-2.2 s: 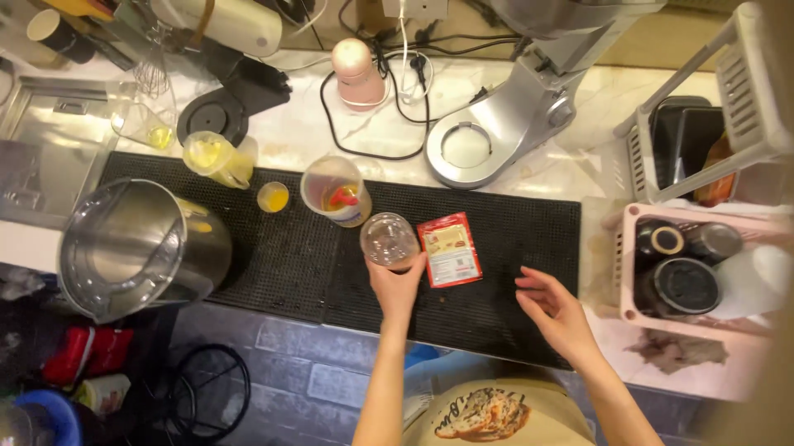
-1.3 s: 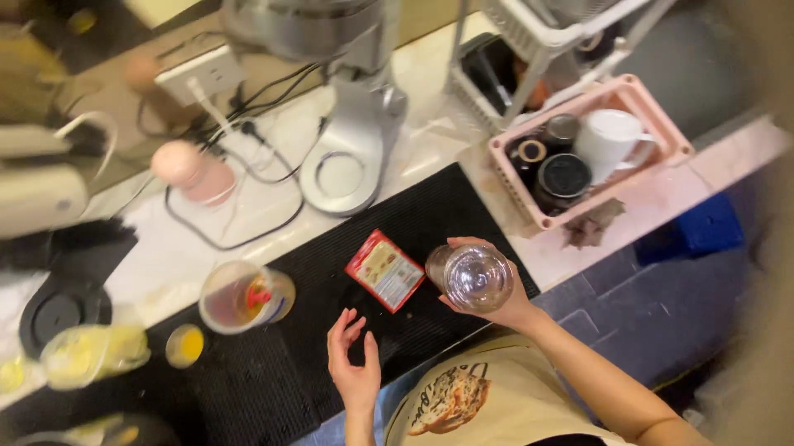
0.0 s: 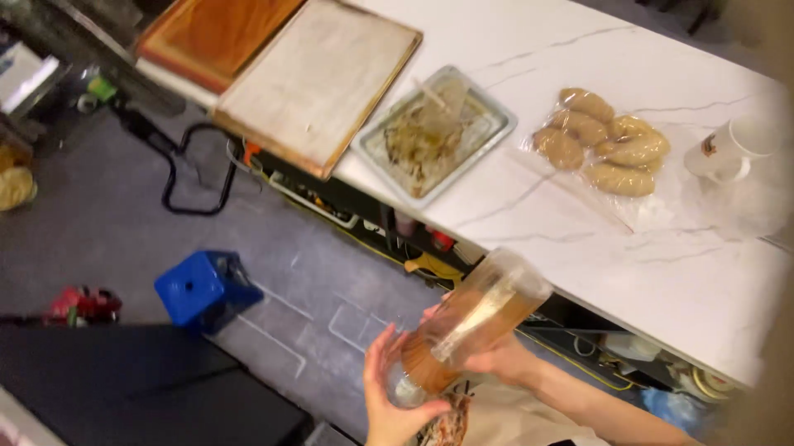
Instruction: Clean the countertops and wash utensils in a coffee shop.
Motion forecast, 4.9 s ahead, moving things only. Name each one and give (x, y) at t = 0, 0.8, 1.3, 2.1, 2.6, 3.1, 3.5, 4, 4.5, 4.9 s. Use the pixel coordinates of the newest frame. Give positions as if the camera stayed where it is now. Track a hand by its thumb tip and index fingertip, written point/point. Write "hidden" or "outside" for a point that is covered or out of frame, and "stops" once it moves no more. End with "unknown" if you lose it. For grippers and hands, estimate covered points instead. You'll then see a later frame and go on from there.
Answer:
clear jar of brown powder: (465, 327) outside (561, 26) outside hidden hidden hidden hidden hidden hidden
left hand: (452, 397)/(394, 327) (567, 17)/outside (572, 24)/outside (717, 230)/(730, 215) (504, 418)/(503, 432) outside outside outside outside outside
right hand: (462, 360)/(443, 298) (511, 183)/(491, 172) (528, 248)/(515, 230) outside/(601, 400) outside outside outside outside outside outside

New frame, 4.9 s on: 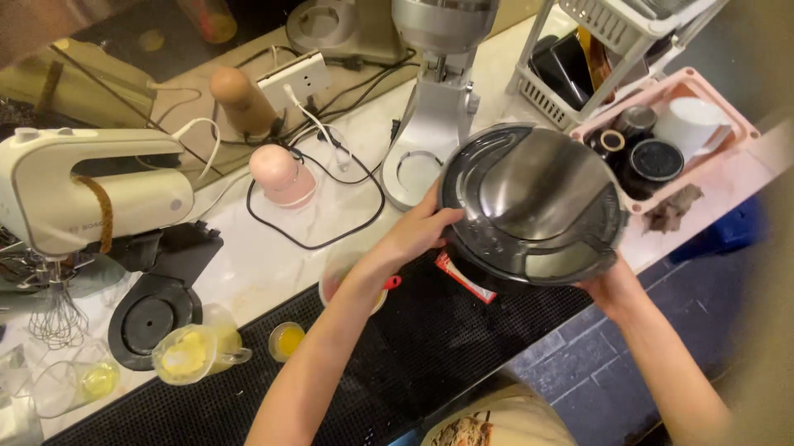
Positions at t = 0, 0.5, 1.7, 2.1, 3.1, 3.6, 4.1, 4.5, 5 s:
steel mixer bowl with splash guard: (531, 207) (438, 130) (427, 139) stops
measuring cup of butter: (195, 351) (195, 351) (195, 351) (195, 351) (225, 429) (378, 394) (513, 229) (508, 197) (495, 201)
small cup of egg yolk: (288, 341) (288, 341) (288, 341) (288, 341) (289, 338) (459, 318) (548, 222) stops
red sachet: (466, 280) (466, 280) (466, 280) (466, 280) (466, 280) (466, 280) (466, 280) (466, 280) (473, 262)
left hand: (459, 215)/(450, 173) (381, 139)/(382, 127) (244, 445)/(219, 436) (249, 403)/(209, 405) outside outside (501, 263)/(502, 267) (510, 229)/(510, 228) (378, 343)/(323, 340)
right hand: (596, 235)/(571, 233) (505, 128)/(481, 142) (462, 291)/(464, 269) (382, 328)/(400, 291) (283, 364)/(270, 314) (445, 338)/(442, 289) (537, 232)/(552, 192) (537, 251)/(566, 217) (468, 287)/(470, 257)

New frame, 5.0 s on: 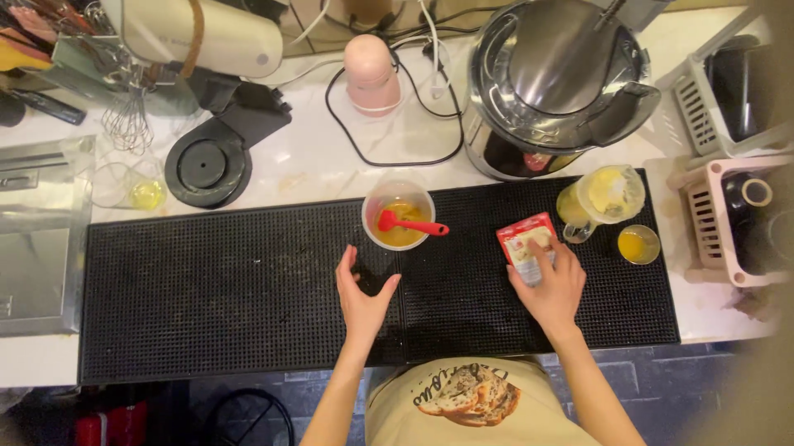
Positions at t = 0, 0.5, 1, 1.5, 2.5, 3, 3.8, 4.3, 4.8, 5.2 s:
plastic tub with red spatula: (398, 216) (446, 247) (427, 290) (407, 305) (427, 264) hidden hidden hidden hidden hidden
red sachet: (530, 248) (484, 276) (484, 276) (484, 276) hidden hidden hidden hidden hidden hidden
clear drinking glass: (130, 188) (130, 188) (130, 188) (140, 181) (184, 315) (220, 292) (177, 297) (175, 294) (123, 269) (123, 269)
sliding steel ice bin lid: (27, 192) (27, 192) (27, 192) (27, 192) (27, 192) outside hidden hidden hidden hidden
black handheld milk frother: (52, 107) (52, 107) (52, 107) (52, 107) (52, 107) (52, 107) (13, 97) (38, 84) (60, 74) (60, 74)
left hand: (397, 277)/(350, 249) (458, 281)/(414, 221) (219, 237)/(175, 224) (158, 190)/(97, 176) (183, 348)/(147, 291) (24, 201)/(10, 182) (68, 79)/(64, 73) (111, 85)/(118, 77) (13, 167)/(24, 166) (17, 186)/(27, 180)
right hand: (508, 271)/(527, 242) (464, 311)/(496, 269) (413, 320)/(452, 273) (394, 329)/(440, 292) (364, 324)/(400, 301) (216, 294)/(246, 279) (200, 298)/(230, 283) (212, 299)/(241, 283) (173, 319)/(212, 326) (18, 265)/(9, 255)

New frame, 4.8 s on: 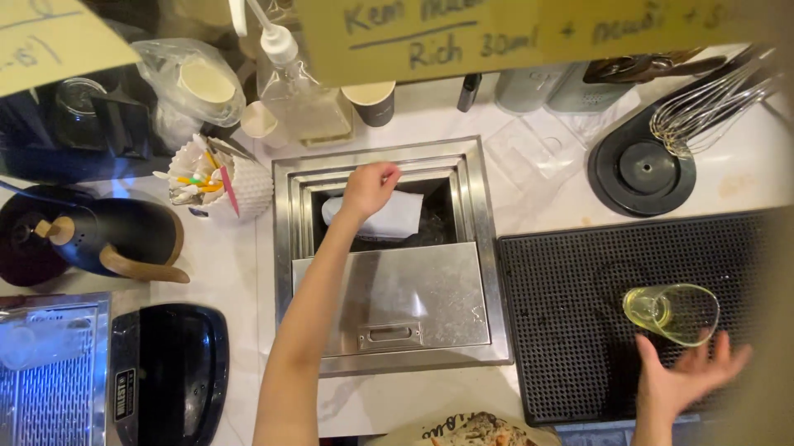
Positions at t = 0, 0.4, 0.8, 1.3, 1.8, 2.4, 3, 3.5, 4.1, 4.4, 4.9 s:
clear drinking glass: (671, 312) (671, 312) (671, 312) (671, 312) (671, 312) (671, 312) (671, 312) (671, 312) (634, 277) (631, 284) (467, 215)
white resealable pouch: (378, 216) (346, 211) (339, 200) (352, 204) (364, 202) (382, 188) (349, 194) (348, 193) (363, 191) (361, 197) (347, 205)
left hand: (399, 174)/(398, 173) (379, 194)/(376, 188) (345, 200)/(348, 196) (366, 206)/(370, 203) (370, 208)/(375, 207) (375, 209)/(373, 203) (346, 178)/(348, 161) (341, 193)/(355, 175) (351, 191)/(364, 178) stops
right hand: (641, 337)/(745, 348) (466, 278)/(470, 267) (367, 204)/(374, 207) (387, 188)/(391, 192) (378, 202)/(376, 211) (386, 200)/(390, 218) (384, 217)/(397, 225) (398, 226)/(405, 221) (598, 293)/(689, 283) (595, 292)/(645, 276) (445, 228)/(488, 192)

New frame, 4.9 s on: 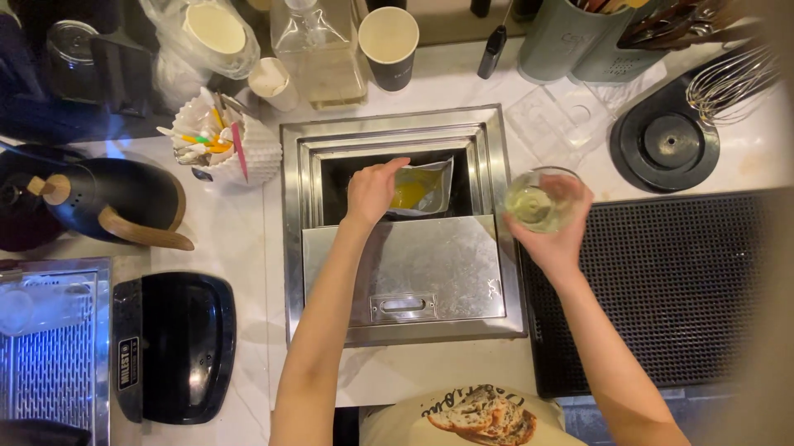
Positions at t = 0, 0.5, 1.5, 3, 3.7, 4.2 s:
clear drinking glass: (542, 202) (446, 172) (423, 176) (649, 252) stops
left hand: (391, 172)/(406, 159) (391, 172)/(406, 160) (397, 169)/(398, 155) (410, 184)/(405, 164) (433, 178)/(430, 172) (426, 179)/(423, 177)
right hand: (505, 215)/(562, 176) (460, 191)/(455, 144) (454, 175)/(411, 144) (469, 224)/(475, 190) (446, 170)/(438, 164) (448, 169)/(440, 164)

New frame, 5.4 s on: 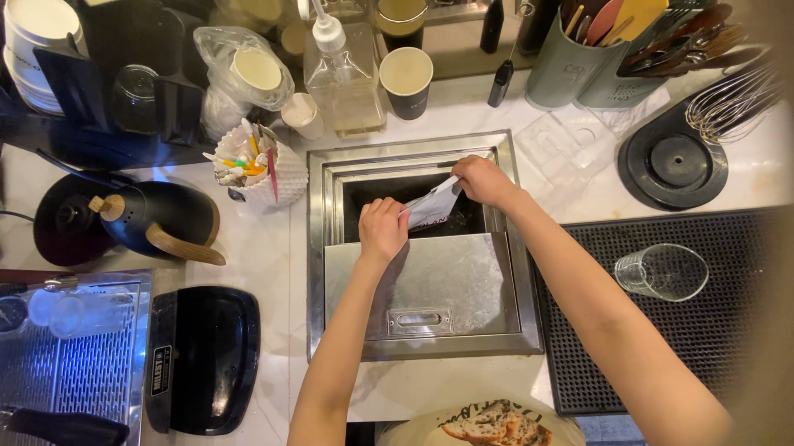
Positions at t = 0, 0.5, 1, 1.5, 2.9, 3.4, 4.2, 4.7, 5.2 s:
clear drinking glass: (661, 271) (661, 271) (661, 271) (661, 271) (661, 271) (661, 271) (651, 251) outside outside
white resealable pouch: (431, 206) (426, 206) (420, 204) (418, 199) (420, 199) (419, 204) (467, 214) hidden hidden
left hand: (408, 212)/(404, 212) (395, 214)/(391, 213) (384, 215)/(379, 215) (377, 209)/(367, 212) (396, 207)/(402, 186) (399, 220)/(401, 186) (526, 291)/(531, 264) outside outside
right hand: (460, 182)/(456, 177) (459, 180)/(457, 175) (456, 178)/(459, 172) (456, 176)/(466, 171) (438, 209)/(437, 188) (443, 206)/(437, 177) (614, 260)/(681, 243) outside outside

